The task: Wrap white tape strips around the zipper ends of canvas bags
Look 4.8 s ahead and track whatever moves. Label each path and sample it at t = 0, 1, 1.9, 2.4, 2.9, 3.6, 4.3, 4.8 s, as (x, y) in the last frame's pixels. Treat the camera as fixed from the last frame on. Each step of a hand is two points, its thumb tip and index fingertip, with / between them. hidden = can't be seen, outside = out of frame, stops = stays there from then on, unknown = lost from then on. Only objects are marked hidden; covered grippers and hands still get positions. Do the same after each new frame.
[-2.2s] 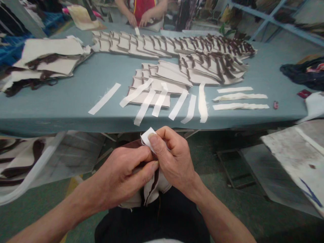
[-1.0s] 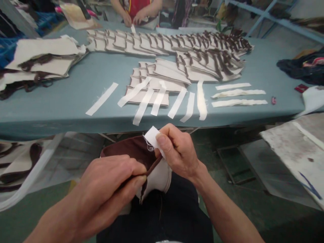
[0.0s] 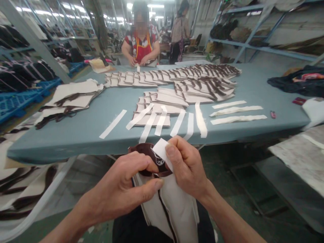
cream canvas bag with brown lining: (165, 199) (165, 202) (167, 202) (158, 200) (161, 203) (167, 198) (157, 218) (151, 211)
white tape strip: (161, 148) (157, 144) (165, 150) (155, 148) (157, 151) (174, 177) (165, 171) (179, 166)
left hand: (157, 176)/(152, 183) (152, 166)/(160, 169) (157, 171)/(162, 175) (157, 171)/(149, 184) (163, 174)/(155, 186) (150, 176)/(133, 188) (162, 191)/(156, 198) (163, 184)/(149, 194)
right hand: (165, 146)/(171, 160) (159, 137)/(165, 155) (167, 149)/(168, 161) (158, 147)/(158, 156) (158, 149)/(159, 160) (184, 139)/(179, 156) (168, 144)/(168, 160) (185, 130)/(181, 139)

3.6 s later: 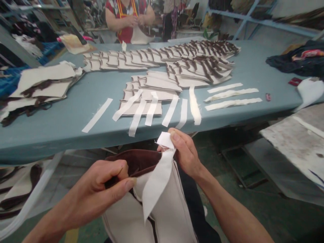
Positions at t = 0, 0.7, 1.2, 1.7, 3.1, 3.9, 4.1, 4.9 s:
cream canvas bag with brown lining: (149, 202) (137, 228) (133, 216) (131, 198) (147, 181) (149, 179) (155, 184) (156, 184)
white tape strip: (159, 175) (147, 172) (164, 165) (169, 160) (141, 142) (145, 146) (146, 147) (166, 167)
left hand: (132, 177)/(110, 194) (146, 191)/(139, 200) (147, 184)/(131, 196) (128, 175)/(124, 185) (141, 165)/(138, 175) (143, 158)/(131, 169) (150, 154)/(137, 170) (147, 161)/(148, 175)
right hand: (171, 131)/(166, 150) (149, 139)/(152, 157) (169, 121)/(166, 132) (168, 142)/(173, 156) (139, 138)/(142, 147) (141, 141)/(146, 149) (146, 140)/(149, 148) (163, 154)/(168, 166)

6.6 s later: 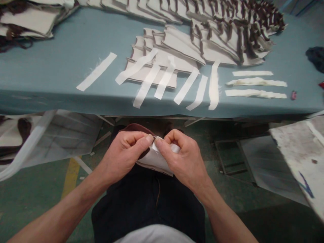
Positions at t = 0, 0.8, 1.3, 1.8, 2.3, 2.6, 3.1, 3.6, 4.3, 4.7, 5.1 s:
cream canvas bag with brown lining: (151, 155) (152, 149) (154, 147) (148, 142) (146, 142) (145, 142) (144, 141) (141, 138) (152, 160) (150, 153) (155, 151)
white tape strip: (161, 148) (164, 143) (164, 145) (166, 142) (162, 146) (160, 149) (158, 151) (160, 150) (164, 167) (165, 165) (162, 176)
left hand: (154, 138)/(141, 156) (155, 136)/(149, 154) (156, 135)/(147, 152) (158, 143)/(159, 145) (153, 142)/(158, 144) (152, 144)/(157, 147) (147, 143)/(153, 146) (151, 144)/(156, 147) (146, 141)/(153, 144) (144, 137)/(155, 143) (145, 145)/(153, 151)
right hand: (156, 141)/(166, 151) (158, 136)/(165, 146) (158, 135)/(165, 145) (158, 135)/(165, 145) (156, 138)/(164, 147) (154, 141)/(161, 149) (152, 141)/(158, 149) (157, 135)/(162, 149) (162, 172)/(167, 174) (188, 157)/(188, 159) (147, 153)/(152, 141)

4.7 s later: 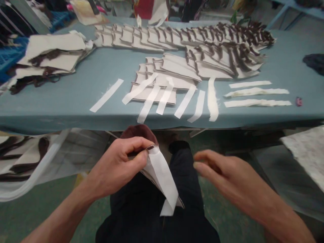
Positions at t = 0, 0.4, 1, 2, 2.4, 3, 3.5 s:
cream canvas bag with brown lining: (152, 169) (156, 167) (164, 177) (165, 185) (158, 181) (162, 180) (163, 184)
white tape strip: (166, 181) (163, 192) (165, 191) (165, 206) (163, 202) (164, 219) (170, 215)
left hand: (146, 154)/(157, 159) (147, 162)/(155, 167) (151, 160)/(159, 162) (152, 169)/(154, 179) (151, 162)/(151, 174) (163, 183)/(145, 197) (166, 187)/(151, 202)
right hand: (189, 173)/(190, 175) (148, 169)/(153, 157) (165, 164)/(171, 167) (170, 175)/(164, 181) (165, 170)/(161, 177) (166, 188)/(165, 196) (164, 186)/(164, 193)

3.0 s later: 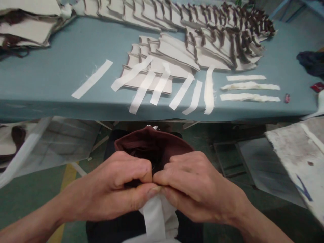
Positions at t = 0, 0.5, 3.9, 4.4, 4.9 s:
white tape strip: (154, 216) (161, 211) hidden hidden hidden
left hand: (155, 179)/(135, 193) (158, 183)/(141, 198) (55, 127)/(70, 130) (107, 63)/(109, 68) (130, 50)/(127, 54)

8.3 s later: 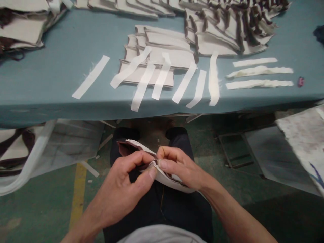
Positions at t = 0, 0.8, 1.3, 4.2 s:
cream canvas bag with brown lining: (158, 169) (157, 161) (150, 159) hidden
left hand: (154, 166)/(156, 175) (155, 157)/(158, 168) (153, 151)/(152, 164) unknown
right hand: (153, 164)/(163, 169) (156, 159)/(163, 164) (151, 161)/(156, 160) (97, 68)/(110, 73)

